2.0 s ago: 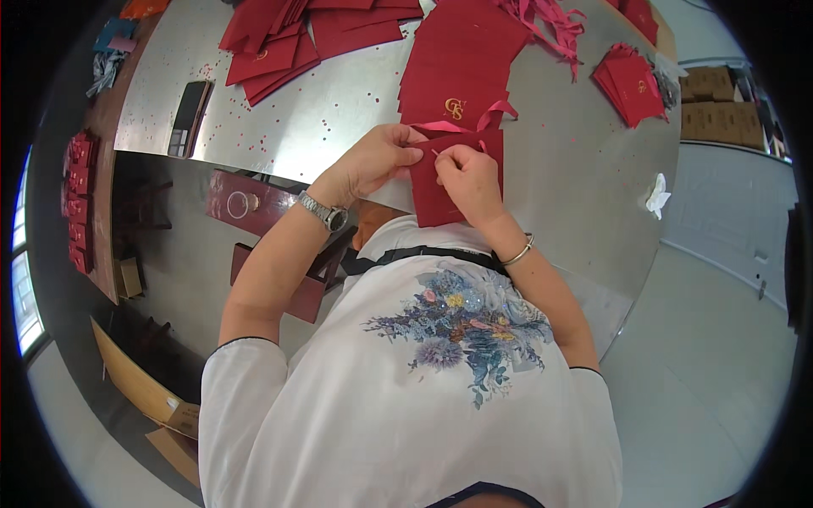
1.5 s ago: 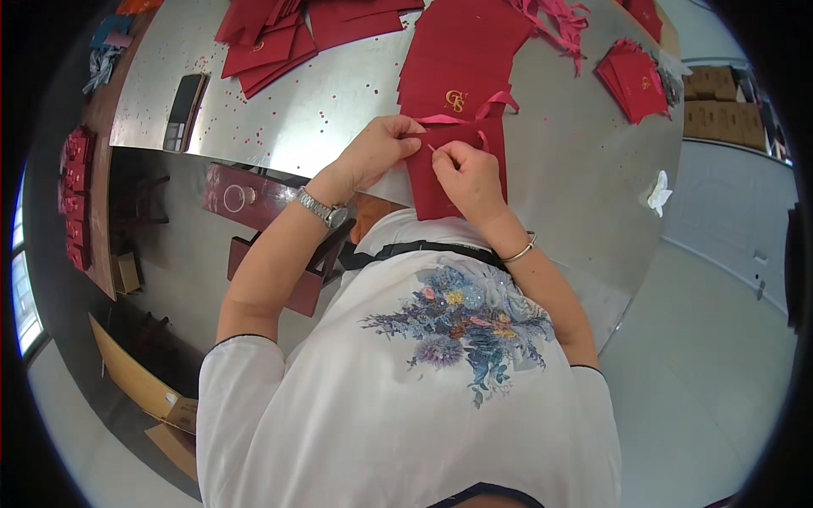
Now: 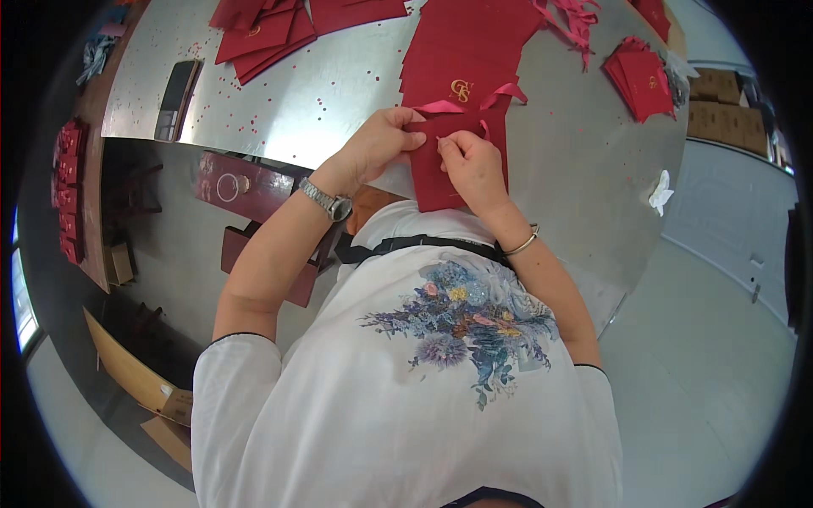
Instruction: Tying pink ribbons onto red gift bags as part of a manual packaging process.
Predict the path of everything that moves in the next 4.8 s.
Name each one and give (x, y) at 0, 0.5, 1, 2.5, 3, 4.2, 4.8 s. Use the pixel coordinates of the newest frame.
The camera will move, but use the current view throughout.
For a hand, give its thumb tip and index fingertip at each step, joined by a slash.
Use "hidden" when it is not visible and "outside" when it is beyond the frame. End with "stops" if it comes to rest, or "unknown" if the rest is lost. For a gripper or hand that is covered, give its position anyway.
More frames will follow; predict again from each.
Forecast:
red gift bag with gold logo: (453, 161) (453, 161) (456, 160) (457, 158) (459, 158) (454, 148) (441, 146)
pink ribbon: (464, 130) (465, 131) (468, 130) (462, 124) (457, 120) (435, 135) (379, 104)
left hand: (423, 136)/(431, 129) (423, 138)/(430, 130) (423, 137)/(424, 125) (419, 125)/(429, 113) (417, 126)/(430, 124) (400, 121)/(409, 120) (320, 61)/(320, 58)
right hand: (441, 141)/(443, 148) (438, 141)/(442, 149) (436, 134)/(440, 142) (431, 136)/(436, 141) (429, 138)/(432, 143) (480, 174)/(504, 143) (464, 182)/(488, 134)

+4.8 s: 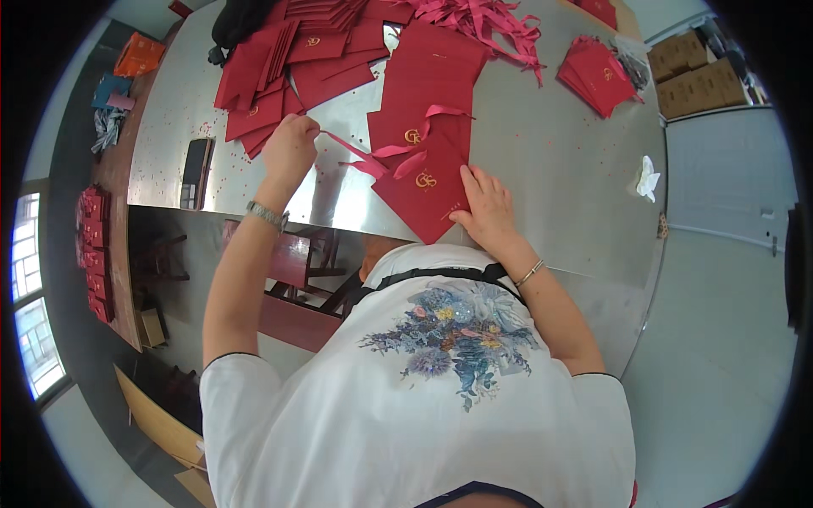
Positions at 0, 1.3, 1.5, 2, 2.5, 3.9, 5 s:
red gift bag with gold logo: (428, 188) (602, 79) stops
red gift bag with gold logo: (409, 135) (409, 135) (409, 135) (409, 135) (409, 135) (428, 191) (427, 210)
pink ribbon: (373, 161) (619, 65) stops
pink ribbon: hidden hidden hidden hidden hidden (519, 146) (507, 161)
bunch of pink ribbons: (493, 22) (493, 22) (493, 22) (503, 6) (489, 10) (541, 106) (541, 106)
left hand: (313, 131)/(313, 128) (365, 176)/(365, 159) (388, 147)/(385, 116) (415, 154)/(409, 122) (416, 162)/(409, 129) (412, 166)/(409, 157) (427, 181)/(430, 167)
right hand: (455, 216)/(466, 169) (573, 125)/(574, 119) (542, 102)/(545, 92) (486, 60)/(506, 25) (485, 40)/(481, 33) (498, 177)/(500, 170) (443, 176)/(449, 178)

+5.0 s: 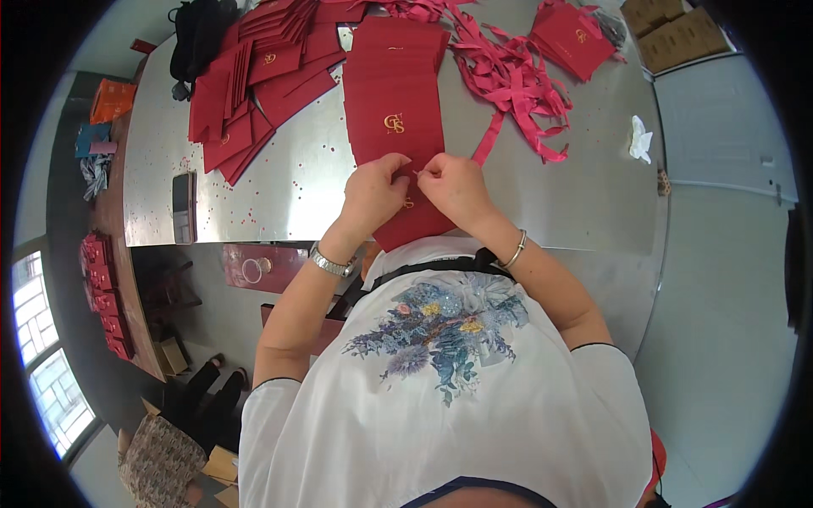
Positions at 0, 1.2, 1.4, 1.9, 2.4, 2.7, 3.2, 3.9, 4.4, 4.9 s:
red gift bag with gold logo: (408, 211) (397, 214) (400, 212) (405, 206) (402, 207) (403, 195) (422, 191) stops
pink ribbon: (484, 146) (478, 158) (482, 160) (412, 169) (432, 188) (447, 181) (450, 165) (426, 158) stops
left hand: (404, 180)/(406, 165) (394, 178)/(399, 177) (393, 167)/(396, 169) (355, 165)/(355, 154) (366, 200)/(362, 194) (370, 190)/(370, 179) (382, 185)/(387, 171) (378, 197)/(380, 181) stops
right hand: (420, 173)/(427, 173) (407, 187)/(417, 180) (409, 180)/(412, 160) (421, 182)/(419, 159) (478, 216)/(471, 181) (512, 222)/(502, 206) (507, 227)/(497, 217) (397, 191)/(406, 191) (391, 191)/(405, 195) (390, 187)/(399, 193)

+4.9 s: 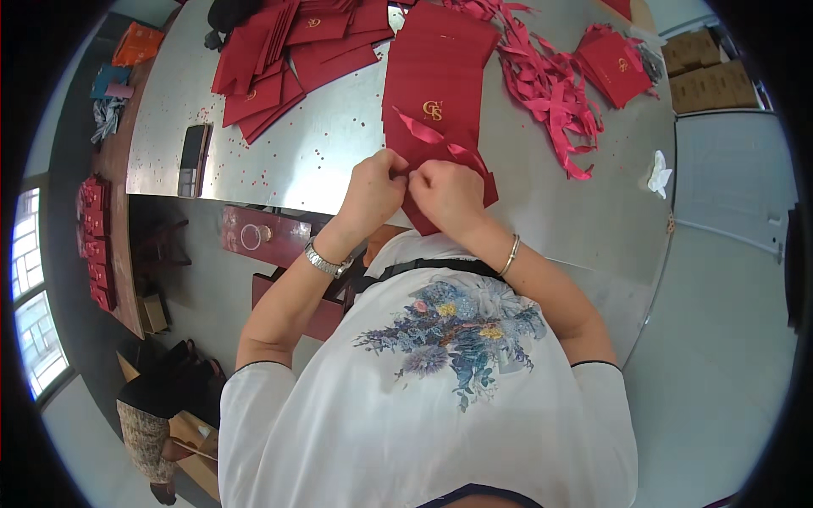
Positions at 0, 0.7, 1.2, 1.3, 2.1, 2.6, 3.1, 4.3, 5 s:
pink ribbon: (456, 150) (453, 148) (458, 149) (458, 150) (424, 167) (421, 154) (417, 148) (448, 93) (450, 101)
pink ribbon: hidden hidden hidden hidden hidden hidden hidden (556, 147) (546, 211)
left hand: (401, 176)/(400, 166) (408, 164)/(412, 167) (404, 166)/(410, 163) (400, 166)/(405, 162) (349, 144)/(361, 137) (391, 123)/(419, 104) (404, 116)/(406, 112) (430, 143)/(433, 125) (427, 151)/(429, 137)
right hand: (416, 173)/(423, 180) (418, 181)/(424, 182) (425, 195)/(438, 193) (431, 208)/(442, 203) (459, 208)/(478, 146) (461, 211)/(478, 150) (462, 210)/(476, 150) (548, 170)/(553, 161) (484, 151)/(491, 147)

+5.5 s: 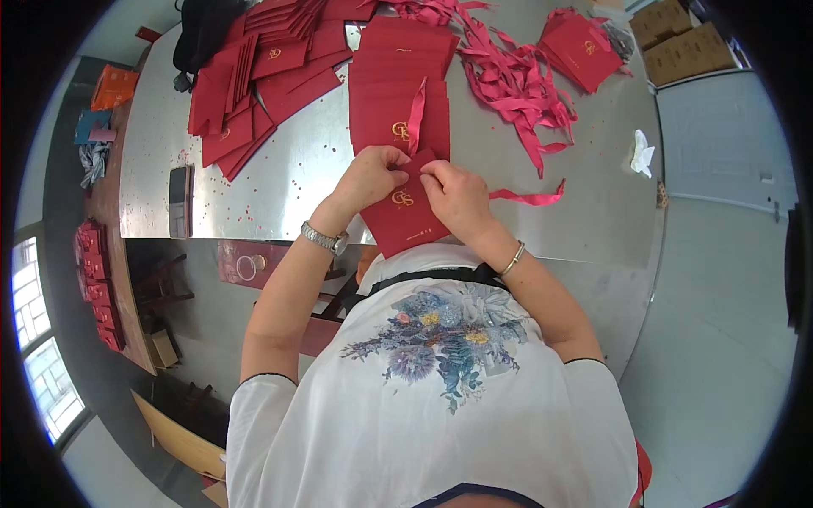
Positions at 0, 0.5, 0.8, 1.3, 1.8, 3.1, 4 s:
pink ribbon: (506, 194) (499, 190) (499, 191) (494, 190) (495, 194) (460, 189) (412, 179)
left hand: (404, 177)/(407, 166) (404, 177)/(406, 166) (403, 177)/(405, 165) (407, 180)/(411, 167) (407, 179)/(411, 177) (360, 194)/(359, 188) (361, 201)/(364, 194)
right hand: (424, 177)/(427, 173) (419, 174)/(423, 172) (418, 175)/(423, 173) (420, 174)/(422, 165) (411, 189)/(417, 172) (520, 233)/(508, 199) (399, 211)/(395, 209)

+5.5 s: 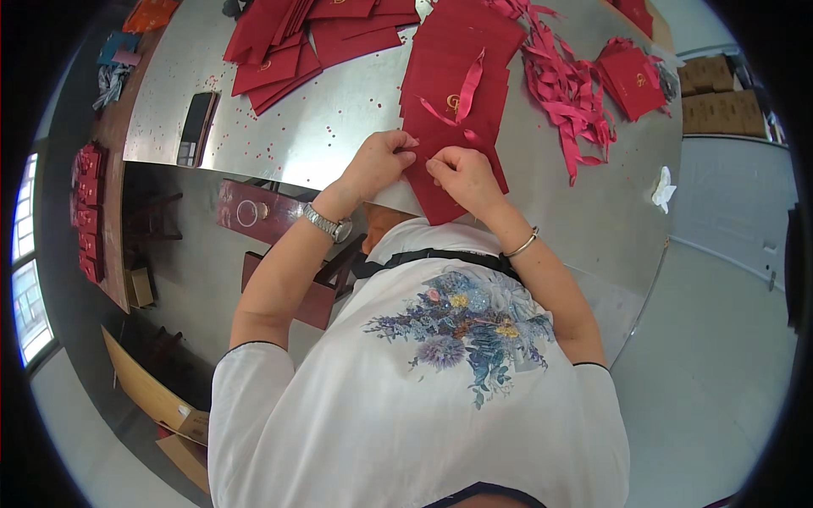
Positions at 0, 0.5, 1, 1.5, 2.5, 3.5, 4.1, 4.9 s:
left hand: (412, 156)/(416, 150) (415, 157)/(420, 154) (419, 157)/(424, 151) (417, 157)/(418, 147) (417, 155)/(420, 145) (422, 158)/(423, 154) (421, 145)/(424, 146) (399, 144)/(405, 139)
right hand: (429, 163)/(433, 168) (427, 162)/(430, 167) (427, 161)/(431, 167) (427, 157)/(430, 167) (432, 155)/(435, 158) (436, 155)/(440, 160) (428, 163)/(438, 165) (431, 189)/(439, 183)

